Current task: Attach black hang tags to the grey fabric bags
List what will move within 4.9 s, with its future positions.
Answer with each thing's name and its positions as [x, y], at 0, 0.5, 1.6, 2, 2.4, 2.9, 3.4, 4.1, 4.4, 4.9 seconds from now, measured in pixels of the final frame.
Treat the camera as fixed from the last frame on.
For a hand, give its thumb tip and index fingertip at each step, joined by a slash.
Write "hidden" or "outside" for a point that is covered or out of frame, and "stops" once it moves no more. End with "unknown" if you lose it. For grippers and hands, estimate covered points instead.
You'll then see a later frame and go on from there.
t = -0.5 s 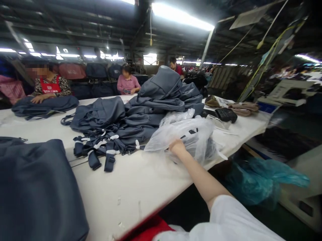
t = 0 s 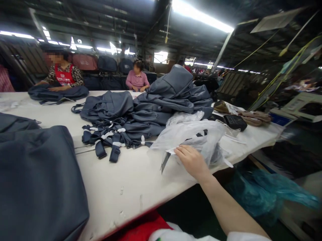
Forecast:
black hang tag set with string: [167, 159] [115, 187] [108, 211] [108, 221] [107, 216] [102, 218] [110, 221] outside outside outside
small white cloth: hidden [82, 226] [82, 221] [83, 230] [87, 228] [76, 237] [83, 236] outside outside outside
right hand: [181, 154]/[174, 150] [145, 170]/[136, 169] [121, 196]/[115, 192] [120, 182]/[114, 181] [117, 187]/[111, 188] [118, 183]/[115, 181] [112, 196]/[102, 194] [104, 174]/[103, 180] [66, 220]/[62, 234] outside

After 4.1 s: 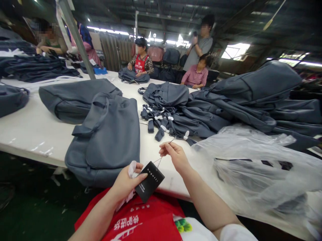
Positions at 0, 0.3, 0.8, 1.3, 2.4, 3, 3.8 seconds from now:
black hang tag set with string: [149, 181] [144, 180] [110, 204] [101, 192] [20, 169] [59, 142] [56, 147]
small white cloth: [132, 175] [126, 176] [103, 179] [84, 190] outside [47, 140] [45, 142]
left hand: [147, 173]/[144, 169] [137, 174]/[135, 161] [117, 179]/[112, 159] [99, 181]/[98, 175] [23, 143]/[27, 150] [70, 122]/[69, 125] [69, 120]/[74, 125]
right hand: [165, 143]/[161, 147] [146, 155]/[140, 161] [119, 159]/[115, 171] [102, 150]/[96, 154] [85, 133]/[83, 128] [76, 126]/[71, 126] [78, 116]/[82, 120]

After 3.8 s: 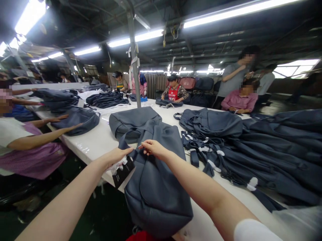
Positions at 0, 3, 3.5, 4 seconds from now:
grey fabric bag: [158, 175] [164, 182] [162, 178] [163, 175]
black hang tag set with string: [122, 171] [152, 170] [159, 172] [144, 177]
small white cloth: [117, 165] [116, 184] [111, 197] [113, 209]
left hand: [136, 148]/[134, 151] [137, 166]/[134, 162] [132, 178]/[129, 180] [133, 188]/[134, 187]
right hand: [140, 143]/[141, 147] [164, 181]/[159, 172] [170, 180]/[165, 173] [188, 179]/[193, 171]

